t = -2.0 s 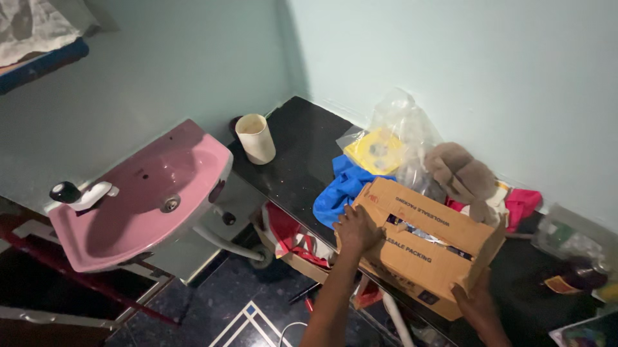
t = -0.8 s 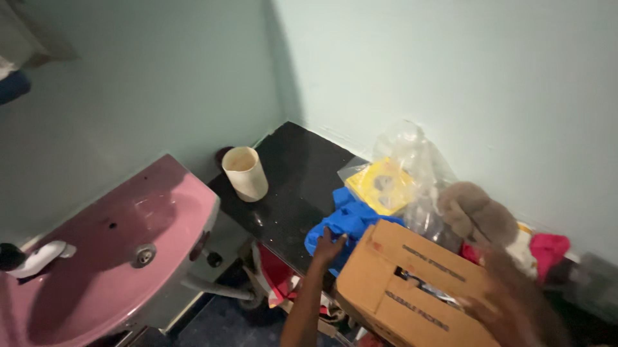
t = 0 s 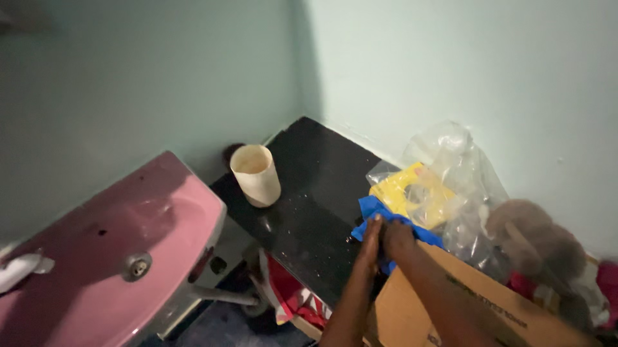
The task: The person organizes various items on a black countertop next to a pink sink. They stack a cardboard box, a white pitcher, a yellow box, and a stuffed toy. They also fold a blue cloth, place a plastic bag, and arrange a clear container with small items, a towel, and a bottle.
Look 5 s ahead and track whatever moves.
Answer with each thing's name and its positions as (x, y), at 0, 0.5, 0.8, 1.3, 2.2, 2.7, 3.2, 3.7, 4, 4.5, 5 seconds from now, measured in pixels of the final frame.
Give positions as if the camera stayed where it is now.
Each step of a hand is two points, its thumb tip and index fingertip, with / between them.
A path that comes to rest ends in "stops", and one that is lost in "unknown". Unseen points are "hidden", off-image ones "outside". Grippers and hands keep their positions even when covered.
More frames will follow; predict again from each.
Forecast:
brown cardboard box: (459, 310) (446, 303) (455, 300) (450, 297) (444, 302) (451, 306) (437, 304) (416, 259) (406, 249) (392, 245) (361, 193)
blue cloth: (391, 227) (427, 221) (488, 241) (521, 262) stops
yellow box with round window: (413, 196) (413, 196) (413, 196) (413, 196) (476, 213) (484, 215) stops
clear plastic bag: (452, 183) (460, 173) (522, 191) (517, 204) (517, 204) (517, 204) (517, 204) (517, 204) (517, 204) (517, 204) hidden
left hand: (378, 217)/(373, 217) (423, 219)/(413, 214) (429, 249)/(412, 231) (437, 256)/(418, 235) (423, 260)/(399, 260) (413, 266)/(391, 273) (387, 300)/(356, 287) (371, 218)/(334, 204) (417, 295)/(377, 264) (406, 279)/(371, 252) (350, 204)/(331, 185)
right hand: (385, 243)/(384, 229) (444, 218)/(444, 214) (512, 234)/(512, 233) (394, 223)/(385, 209) (434, 244)/(440, 237) (442, 261)/(440, 238) (438, 301)/(428, 253) (401, 225)/(418, 192) (400, 216)/(413, 189) (425, 251)/(434, 223) (375, 191)/(396, 172)

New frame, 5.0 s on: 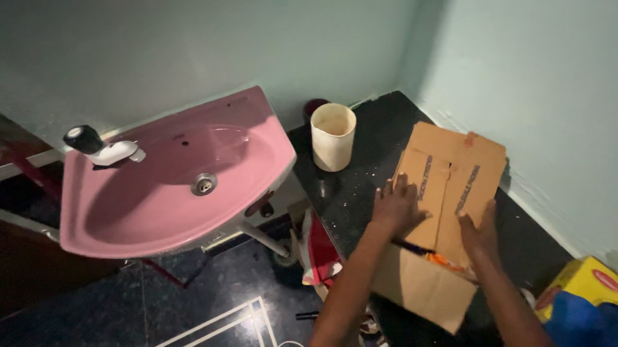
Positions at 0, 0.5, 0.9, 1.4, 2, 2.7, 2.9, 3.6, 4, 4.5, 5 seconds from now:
brown cardboard box: (444, 207) (426, 175) (412, 163) (413, 157) (406, 167) (397, 143) (396, 134) (406, 140) (405, 125) (398, 114) (396, 121)
white plastic pitcher: (332, 137) (332, 137) (332, 137) (338, 137) (382, 93) (491, 113) (502, 130) (503, 172) (473, 155) (482, 122) (449, 78)
left hand: (428, 215)/(413, 186) (395, 242)/(371, 198) (403, 262)/(399, 209) (387, 246)/(388, 222) (415, 223)/(386, 186) (403, 198)/(397, 162) (380, 185)/(384, 146) (391, 176)/(383, 153) (390, 159)/(383, 137) (383, 147)/(380, 123) (386, 152)/(384, 131)
right hand: (461, 211)/(495, 200) (439, 185)/(473, 181) (427, 177)/(455, 165) (344, 153)/(355, 138) (390, 116)/(404, 111) (500, 127)/(525, 127) (511, 145)/(539, 146) (510, 193)/(535, 193) (471, 171)/(489, 170) (483, 140)/(507, 135) (452, 84)/(473, 73)

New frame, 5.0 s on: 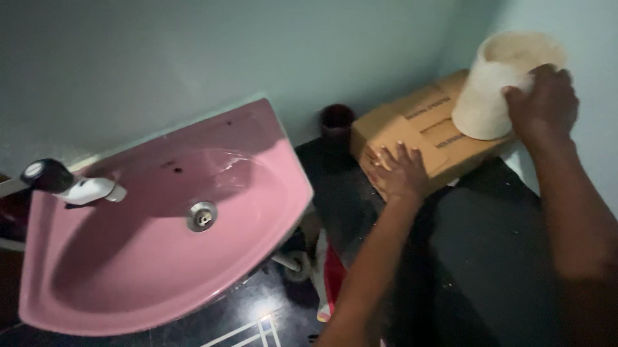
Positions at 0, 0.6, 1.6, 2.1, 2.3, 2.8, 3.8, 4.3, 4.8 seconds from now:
brown cardboard box: (430, 137) (430, 135) (440, 157) stops
left hand: (415, 173)/(412, 147) (415, 169)/(411, 144) outside/(544, 341) outside outside outside outside outside outside
right hand: (506, 93)/(537, 79) (508, 117)/(569, 70) outside/(588, 335) outside outside outside outside outside outside

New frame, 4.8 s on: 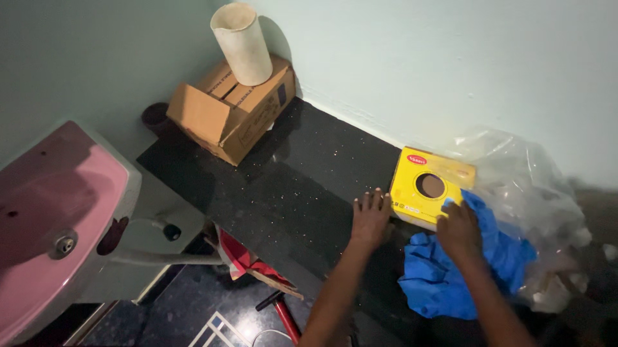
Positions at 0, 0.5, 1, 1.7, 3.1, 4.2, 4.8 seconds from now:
yellow box with round window: (431, 188) (429, 187) (433, 187) (391, 172) (197, 103) (191, 96) (191, 96)
left hand: (392, 230)/(388, 195) (415, 225)/(395, 189) (431, 222)/(409, 187) (392, 215)/(370, 183) (201, 142)/(183, 123) (240, 146)/(223, 122) (360, 234)/(349, 205)
right hand: (440, 218)/(450, 206) (442, 211)/(464, 202) (453, 209)/(467, 202) (418, 194)/(427, 184) (229, 127)/(229, 102) (287, 159)/(289, 137) (366, 227)/(359, 207)

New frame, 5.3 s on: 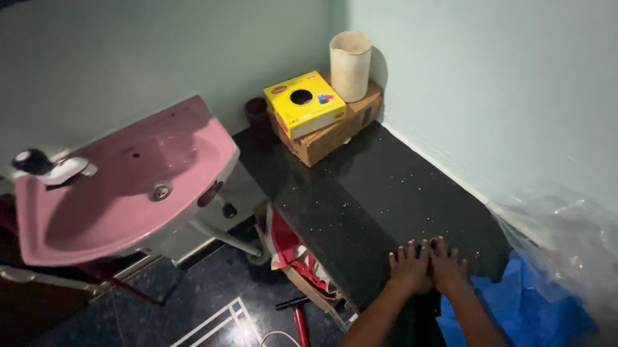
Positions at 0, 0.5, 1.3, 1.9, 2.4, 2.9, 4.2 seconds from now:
blue cloth: (517, 308) (517, 308) (517, 308) (517, 308) (517, 308) (517, 308) (504, 321)
small tape roll: (434, 245) hidden hidden (318, 119) (312, 113) (303, 116) (303, 116)
left hand: (435, 285)/(424, 243) (433, 267)/(427, 251) (384, 166)/(383, 165) (317, 122)/(313, 113) (308, 128)/(302, 115) (354, 153)/(347, 136) (539, 321)/(522, 299)
right hand: (434, 275)/(427, 240) (431, 252)/(428, 241) (383, 181)/(379, 162) (324, 122)/(317, 109) (314, 122)/(313, 104) (357, 145)/(356, 134) (520, 325)/(574, 310)

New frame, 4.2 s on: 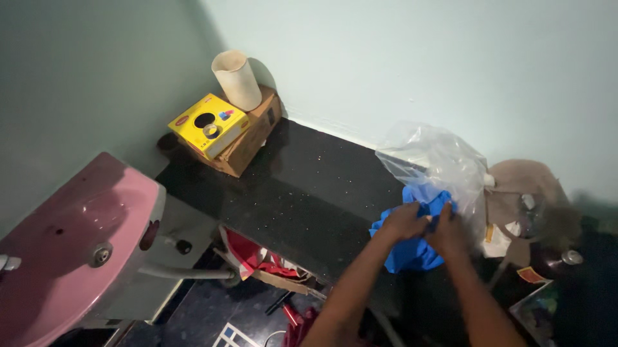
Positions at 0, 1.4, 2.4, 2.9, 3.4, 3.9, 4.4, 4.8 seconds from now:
blue cloth: (413, 231) (363, 196) (361, 196) (350, 186) (356, 199) (367, 177) (354, 174) (359, 182)
left hand: (429, 219)/(418, 210) (348, 145)/(345, 148) (350, 135)/(344, 136) (326, 135)/(313, 138) (361, 152)/(362, 156) (338, 174)/(351, 187) (290, 153)/(324, 146) (343, 153)/(358, 155)
right hand: (424, 229)/(449, 202) (376, 174)/(372, 163) (363, 158)/(360, 157) (357, 161)/(353, 159) (361, 168)/(366, 150) (379, 139)/(383, 137) (366, 173)/(360, 170) (353, 179)/(357, 171)

